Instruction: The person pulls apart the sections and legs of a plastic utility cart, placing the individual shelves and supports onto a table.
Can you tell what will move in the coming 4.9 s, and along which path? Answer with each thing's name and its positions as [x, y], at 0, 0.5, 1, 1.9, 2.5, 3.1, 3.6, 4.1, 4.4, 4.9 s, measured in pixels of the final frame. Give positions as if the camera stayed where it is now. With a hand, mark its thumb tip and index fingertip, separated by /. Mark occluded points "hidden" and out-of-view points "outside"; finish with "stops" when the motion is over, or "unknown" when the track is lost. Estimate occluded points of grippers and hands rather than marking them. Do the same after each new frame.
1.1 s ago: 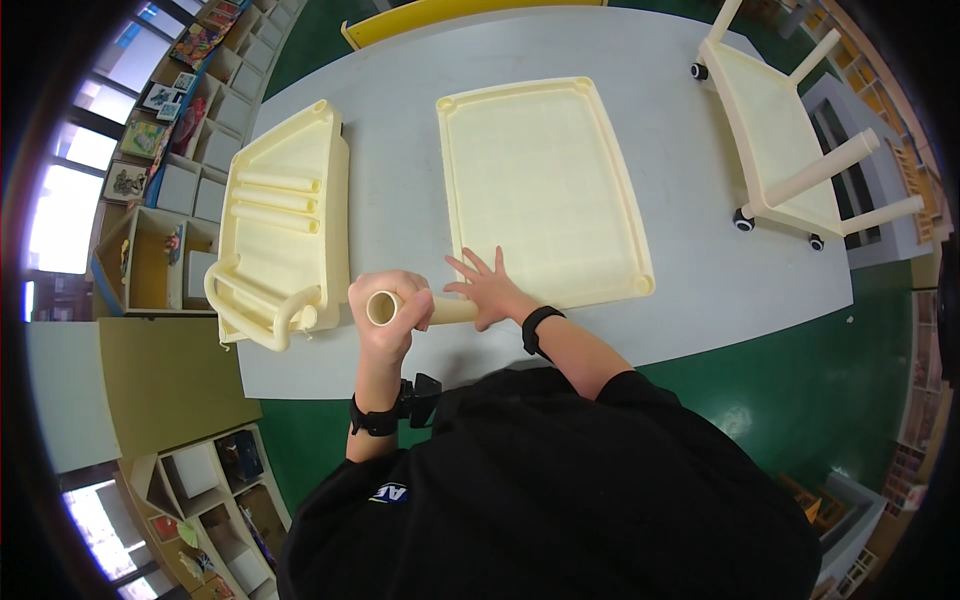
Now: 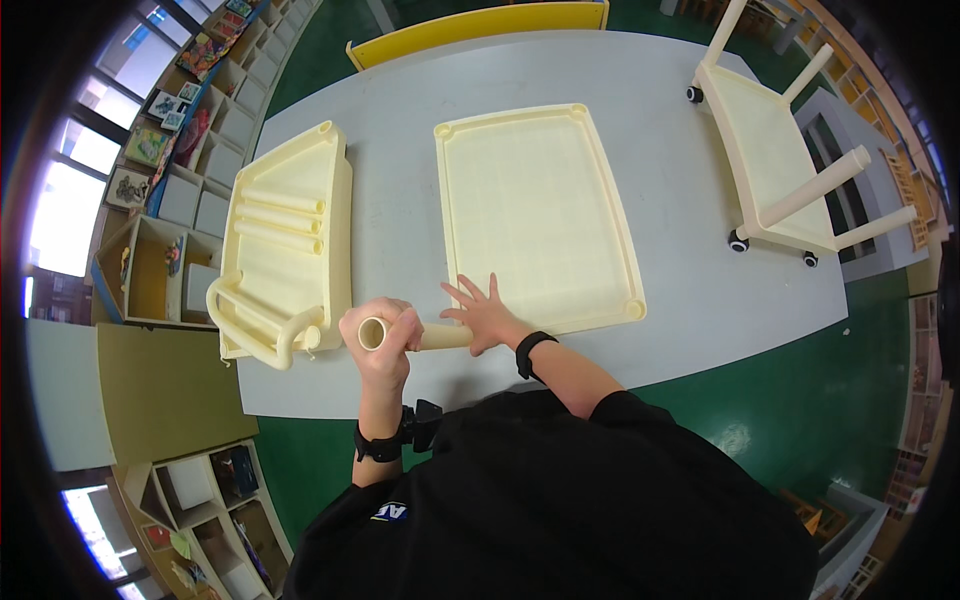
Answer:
cream plastic tube leg: [425, 336] [428, 336] [427, 337] [341, 315] [222, 288] [247, 277] [264, 271] [265, 268] [270, 260] [270, 260]
left hand: [409, 312]/[401, 337] [403, 307]/[398, 333] [391, 302]/[391, 327] [354, 274]/[339, 248] [220, 295]/[204, 273] [264, 285]/[259, 260] [295, 300]/[297, 269] [304, 295]/[290, 255] [323, 272]/[318, 234] [506, 335]/[521, 294]
right hand: [479, 349]/[447, 317] [477, 349]/[447, 317] [477, 350]/[445, 317] [481, 348]/[447, 316] [483, 345]/[450, 317] [482, 346]/[451, 317] [481, 347]/[450, 318] [514, 336]/[484, 312] [596, 325]/[584, 309] [617, 325]/[618, 311]

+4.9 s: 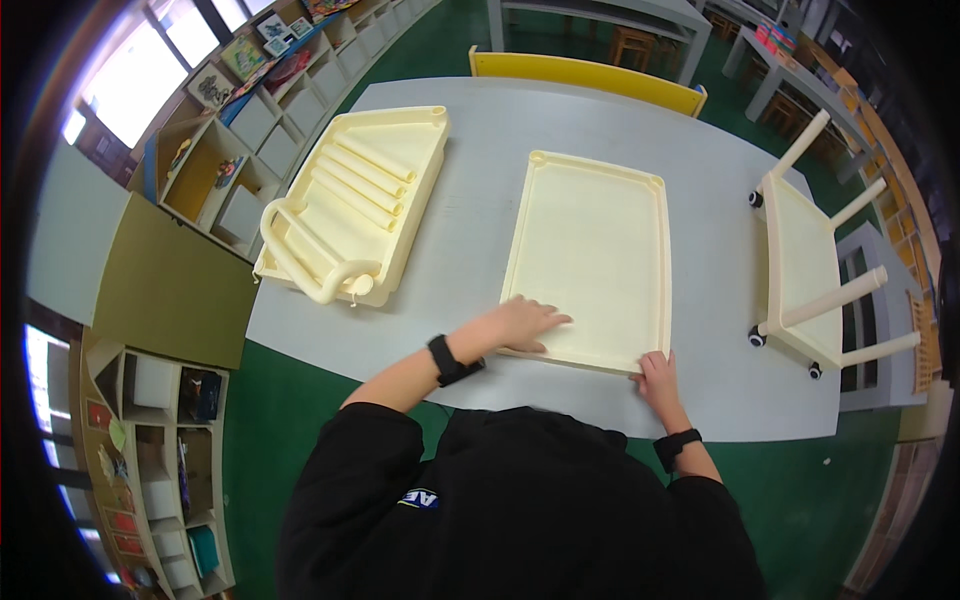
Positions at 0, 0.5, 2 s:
cream plastic shelf tray: [593, 256] [577, 252] [335, 183]
left hand: [542, 350]/[567, 319] [589, 367]/[594, 344] [316, 290]/[308, 267]
right hand: [634, 378]/[640, 365] [623, 370]/[632, 354] [340, 295]/[341, 278]

